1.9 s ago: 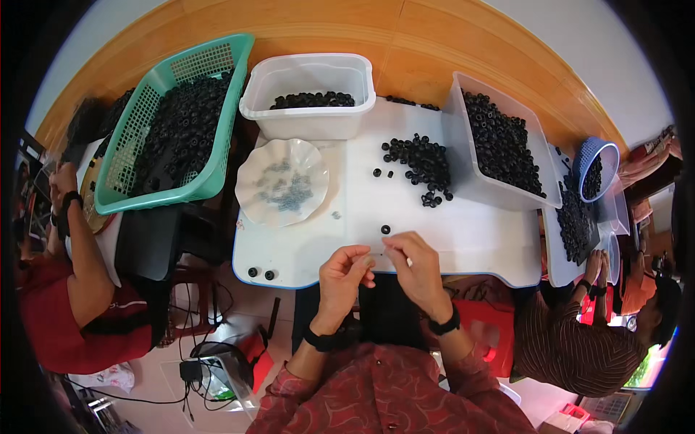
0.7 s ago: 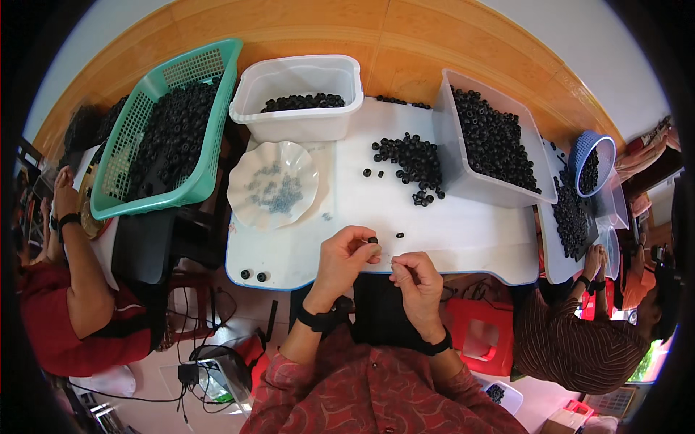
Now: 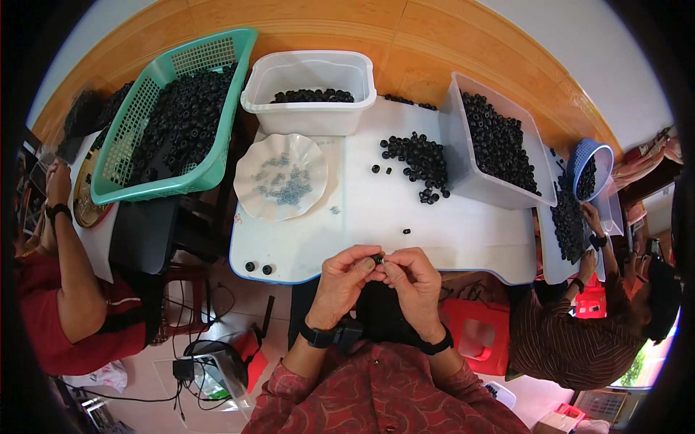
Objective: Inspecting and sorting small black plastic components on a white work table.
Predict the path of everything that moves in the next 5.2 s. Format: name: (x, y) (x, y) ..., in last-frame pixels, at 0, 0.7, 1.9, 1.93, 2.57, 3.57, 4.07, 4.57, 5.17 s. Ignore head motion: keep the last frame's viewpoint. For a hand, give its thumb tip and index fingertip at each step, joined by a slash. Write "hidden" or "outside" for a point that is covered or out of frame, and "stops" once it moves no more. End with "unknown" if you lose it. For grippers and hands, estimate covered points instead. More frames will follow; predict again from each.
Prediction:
black plastic ring: (377, 258) hidden (373, 272) (373, 271) (372, 271) (387, 268) stops
small black plastic insert: hidden hidden hidden hidden (401, 208) (395, 263) (403, 260) (405, 267) (410, 263)
left hand: (369, 261)/(378, 249) (368, 273)/(377, 264) (365, 273)/(373, 262) (365, 273)/(373, 262) (364, 272)/(371, 261) (378, 267)/(388, 255) stops
right hand: (389, 266)/(388, 260) (377, 276)/(380, 273) (422, 205)/(417, 201) (422, 205)/(417, 201) (408, 217)/(407, 204) (399, 267)/(399, 255) (408, 264)/(406, 250) (408, 275)/(407, 263) (414, 269)/(410, 257)

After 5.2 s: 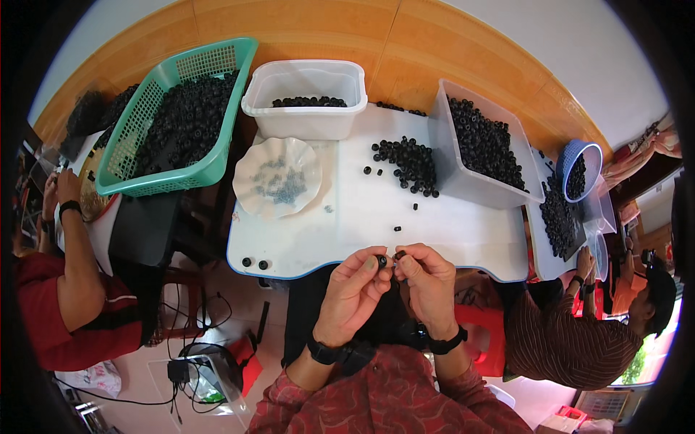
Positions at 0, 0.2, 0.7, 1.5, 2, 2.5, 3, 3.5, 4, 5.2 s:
black plastic ring: (380, 261) (380, 260) (378, 260) (380, 262) (379, 266) (377, 266) (376, 268) (369, 270) (370, 272) hidden
small black plastic insert: (400, 255) (398, 254) (393, 259) (389, 261) (389, 266) (386, 267) (383, 269) (377, 270) (376, 273) hidden
left hand: (370, 260)/(382, 249) (370, 260)/(381, 248) (367, 260)/(379, 246) (368, 264)/(378, 249) (369, 266)/(380, 252) (366, 265)/(378, 255) (365, 266)/(375, 256) (359, 270)/(371, 259) (363, 276)/(369, 262) (369, 284)/(372, 273)
right hand: (404, 260)/(400, 250) (403, 260)/(397, 249) (396, 265)/(395, 255) (392, 267)/(392, 259) (394, 270)/(393, 261) (389, 271)/(391, 263) (388, 271)/(389, 263) (383, 272)/(382, 264) (382, 274)/(383, 266) (377, 289)/(379, 283)

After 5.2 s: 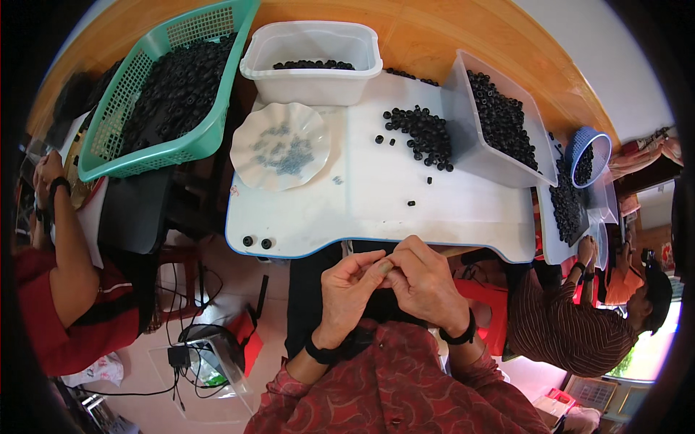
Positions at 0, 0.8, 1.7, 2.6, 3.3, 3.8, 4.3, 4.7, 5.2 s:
black plastic ring: hidden (378, 258) (385, 263) (367, 245) hidden hidden hidden hidden hidden
left hand: (384, 264)/(386, 251) (366, 256)/(382, 245) (377, 266)/(386, 249) (353, 236)/(371, 231) (331, 44)/(335, 58) (244, 272)/(268, 224) unknown
right hand: (393, 270)/(396, 263) (393, 267)/(397, 257) (364, 268)/(379, 244) (377, 267)/(394, 232) (402, 274)/(404, 267) (488, 288)/(505, 280) unknown

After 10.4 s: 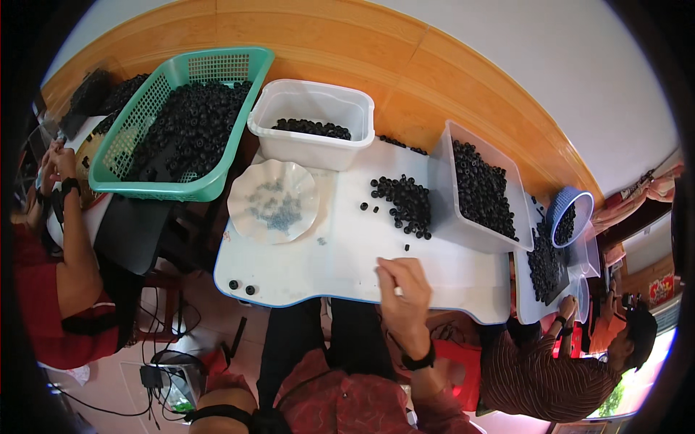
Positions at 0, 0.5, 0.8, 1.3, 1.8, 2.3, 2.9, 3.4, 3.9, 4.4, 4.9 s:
small tangle of metal springs: (321, 241) (321, 241) (322, 244) (326, 285) hidden hidden (340, 283) (339, 276) stops
left hand: outside (247, 308)/(275, 294) (268, 299)/(288, 290) (319, 292)/(323, 271) (333, 290)/(338, 286) (336, 283)/(339, 280) (334, 285)/(338, 276) (333, 280)/(336, 272) stops
right hand: (386, 270)/(385, 261) (325, 251)/(327, 243) (327, 246)/(328, 241) (335, 283)/(332, 283) (344, 291)/(338, 291) (350, 284)/(342, 292) (346, 286)/(340, 288) (343, 284)/(347, 280) stops

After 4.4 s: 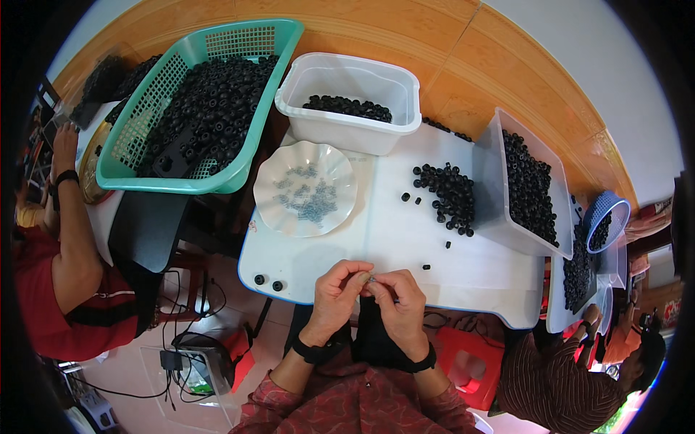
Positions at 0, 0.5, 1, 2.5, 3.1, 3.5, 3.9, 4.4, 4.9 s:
left hand: (364, 275)/(370, 267) (367, 274)/(372, 272) (370, 270)/(372, 276) (369, 278)/(375, 270) (375, 282)/(377, 279) (373, 280)/(374, 277) (367, 276)/(373, 284) (366, 278)/(369, 277) (364, 278)/(367, 277)
right hand: (373, 285)/(380, 277) (376, 284)/(381, 281) (379, 282)/(381, 274) (384, 277)/(378, 274) (386, 279)/(386, 278) (391, 279)/(385, 282) (382, 283)/(381, 279) (383, 284)/(378, 285) (378, 282)/(371, 288)

